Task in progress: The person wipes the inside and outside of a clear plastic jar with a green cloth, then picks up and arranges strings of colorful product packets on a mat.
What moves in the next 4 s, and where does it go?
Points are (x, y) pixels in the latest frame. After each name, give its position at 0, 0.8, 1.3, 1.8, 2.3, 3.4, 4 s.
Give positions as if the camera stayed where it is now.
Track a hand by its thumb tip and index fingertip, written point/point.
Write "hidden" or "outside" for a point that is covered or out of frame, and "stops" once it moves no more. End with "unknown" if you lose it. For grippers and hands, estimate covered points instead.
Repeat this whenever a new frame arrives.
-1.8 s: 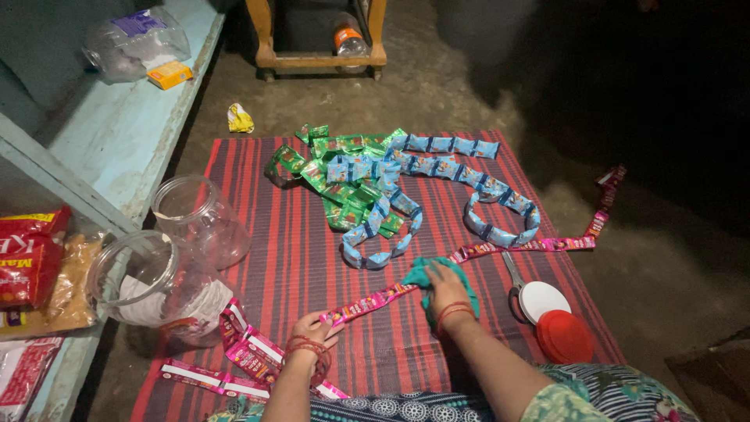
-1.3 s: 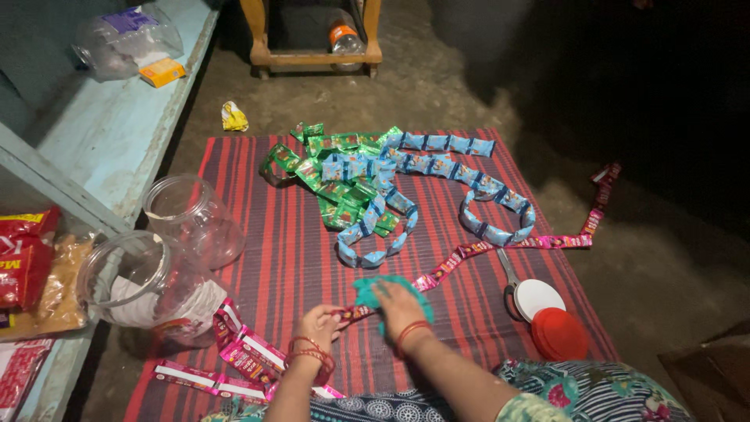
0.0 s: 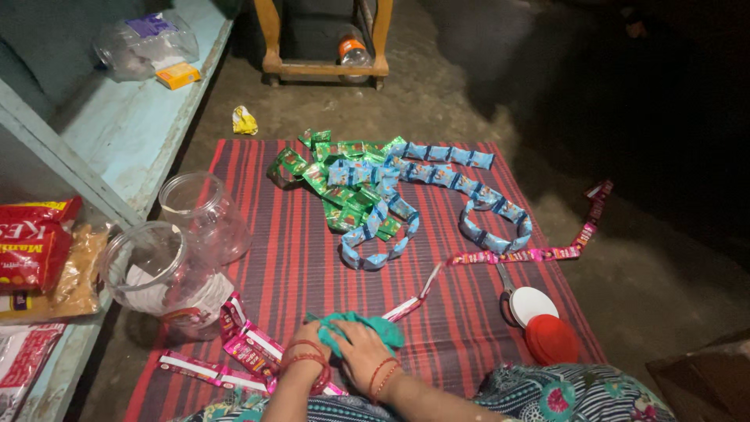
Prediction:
teal green cloth: (361, 331) (412, 288) (443, 280) (409, 284) (436, 277) (436, 273) (419, 286)
pink packet strip: (408, 307) (359, 317) (378, 309) (365, 310) (370, 314) (363, 321) (338, 321)
left hand: (329, 338)/(326, 328) (319, 322)/(321, 320) (318, 342)/(320, 339) (344, 326)/(353, 310) (321, 336)/(324, 335) (332, 331)/(337, 314) (299, 327)/(310, 323)
right hand: (349, 363)/(329, 332) (395, 298)/(384, 283) (435, 299)/(430, 270) (388, 289)/(385, 283) (431, 300)/(424, 273) (434, 278)/(428, 263) (427, 294)/(414, 282)

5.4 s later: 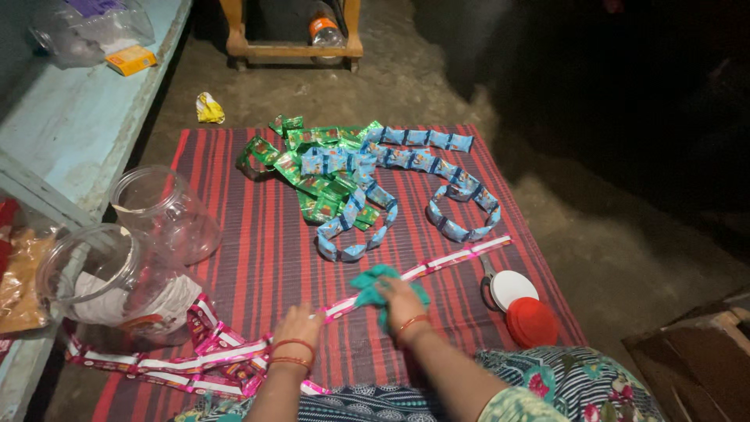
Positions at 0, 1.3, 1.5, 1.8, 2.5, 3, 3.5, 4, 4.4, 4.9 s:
teal green cloth: (382, 288) (441, 263) (446, 262) (437, 260) (430, 276) (424, 275) (416, 279) (440, 270) (467, 257) (487, 243)
pink packet strip: (258, 348) (270, 315) (250, 330) (199, 351) (211, 355) (209, 346) stops
blue packet strip: (355, 200) (355, 200) (355, 200) (355, 200) (355, 200) (370, 194) (384, 205) (408, 227) (437, 213) (453, 210)
left hand: (313, 323)/(322, 313) (246, 305)/(255, 313) (213, 309)/(226, 300) (134, 255)/(139, 272) (260, 329)/(257, 317) (357, 255)/(365, 232) (392, 305)/(400, 289) (342, 302)/(326, 263) (271, 329)/(264, 315) (367, 285)/(375, 283)
right hand: (383, 298)/(375, 284) (445, 275)/(441, 256) (450, 273)/(447, 257) (443, 270)/(439, 255) (430, 282)/(424, 268) (414, 288)/(416, 271) (414, 248)/(401, 248) (423, 238)/(410, 242) (453, 225)/(441, 223) (489, 195)/(459, 188)

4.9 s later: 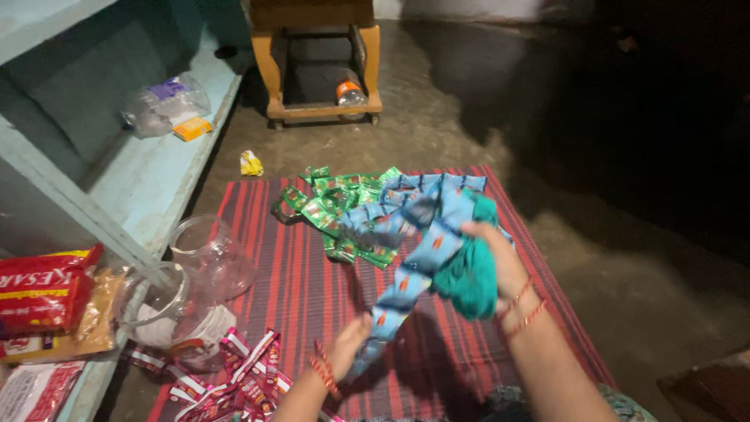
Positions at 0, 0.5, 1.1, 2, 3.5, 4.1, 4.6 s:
teal green cloth: (469, 270) (491, 224) (462, 287) (345, 351) (405, 298) (422, 293) (365, 334)
blue packet strip: (436, 240) (438, 240) (418, 273) (420, 274) (439, 270) (446, 270) (418, 271)
left hand: (368, 314)/(380, 314) (375, 363)/(378, 356) (365, 339)/(357, 341) (357, 362)/(353, 354) (350, 411)/(360, 387) (375, 351)/(377, 311) (360, 372)/(355, 355)
right hand: (465, 226)/(442, 221) (494, 189)/(485, 193) (471, 254)/(491, 263) (356, 345)/(347, 330) (417, 307)/(409, 298) (435, 284)/(431, 278) (358, 358)/(348, 348)

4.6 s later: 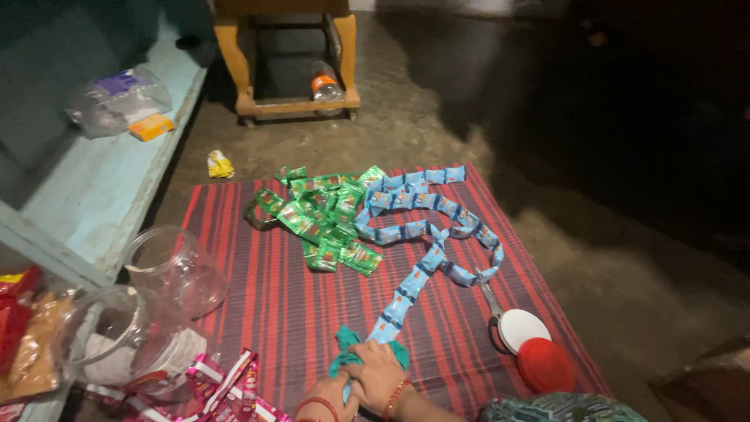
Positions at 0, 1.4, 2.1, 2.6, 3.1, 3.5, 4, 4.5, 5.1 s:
teal green cloth: (361, 352) (356, 348) (398, 306) (346, 362) (387, 322) (396, 306) (370, 332) (402, 308) (391, 323)
blue packet strip: (416, 281) (404, 295) (374, 339) (385, 312) (374, 356) (367, 350) (376, 371) (357, 379) (351, 396)
left hand: (356, 391)/(349, 372) (364, 405)/(352, 375) (333, 405)/(312, 353) (368, 412)/(350, 373) outside/(317, 401) (351, 405)/(328, 355) (358, 420)/(360, 389) outside/(313, 402) outside/(333, 367)
right hand: (354, 379)/(343, 368) (370, 356)/(359, 345) (411, 292)/(406, 287) (350, 380)/(351, 362) (390, 330)/(389, 315) (404, 290)/(399, 284) (379, 343)/(376, 325) (411, 310)/(407, 294) (395, 310)/(385, 304)

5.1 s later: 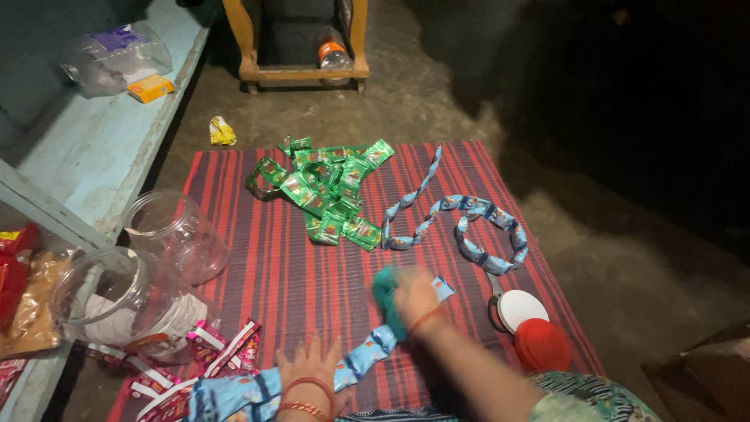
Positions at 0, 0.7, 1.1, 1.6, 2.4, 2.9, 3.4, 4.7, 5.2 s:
teal green cloth: (390, 299) (421, 279) (412, 325) (434, 377) (347, 338) (372, 311) (463, 275) (373, 335) (371, 319)
blue packet strip: (348, 368) (340, 369) (327, 341) (327, 354) (374, 319) (343, 347) (346, 348) (353, 378) (365, 364)
left hand: (341, 395)/(331, 339) (333, 388)/(327, 366) (339, 368)/(333, 368) (302, 341)/(334, 362) (345, 382)/(342, 353) (335, 398)/(339, 371) (319, 403)/(331, 372) (348, 374)/(338, 366) (349, 380)/(341, 373)
right hand: (395, 287)/(384, 280) (435, 291)/(433, 279) (402, 322)/(393, 267) (407, 368)/(395, 359) (335, 363)/(331, 349) (385, 308)/(379, 301) (473, 263)/(477, 258) (376, 319)/(386, 300) (374, 320)/(379, 313)

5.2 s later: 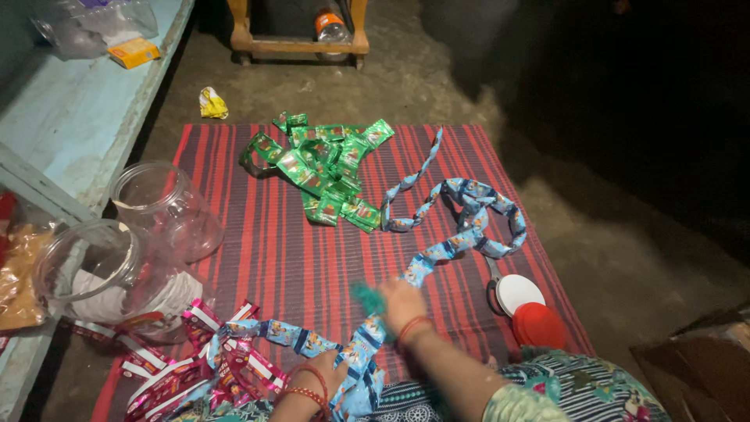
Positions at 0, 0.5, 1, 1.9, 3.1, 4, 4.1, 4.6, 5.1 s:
teal green cloth: (370, 301) (410, 266) (410, 261) (394, 335) (378, 287) (385, 280) (364, 324) (384, 298) (360, 303)
blue packet strip: (363, 346) (369, 342) (362, 339) (368, 294) (364, 332) (354, 335) (383, 272) (407, 248) (398, 258)
left hand: (347, 361)/(338, 353) (348, 366)/(343, 369) (343, 355)/(343, 358) (370, 340)/(363, 310) (362, 349)/(361, 345) (355, 339)/(358, 332) (361, 335)/(360, 327) (359, 367)/(346, 346) (351, 340)/(352, 338)
right hand: (374, 303)/(379, 296) (419, 269)/(420, 259) (412, 257)/(407, 249) (397, 296)/(376, 308) (391, 295)/(387, 270) (391, 272)/(383, 260) (370, 305)/(361, 310) (391, 286)/(382, 284) (375, 298)/(374, 283)

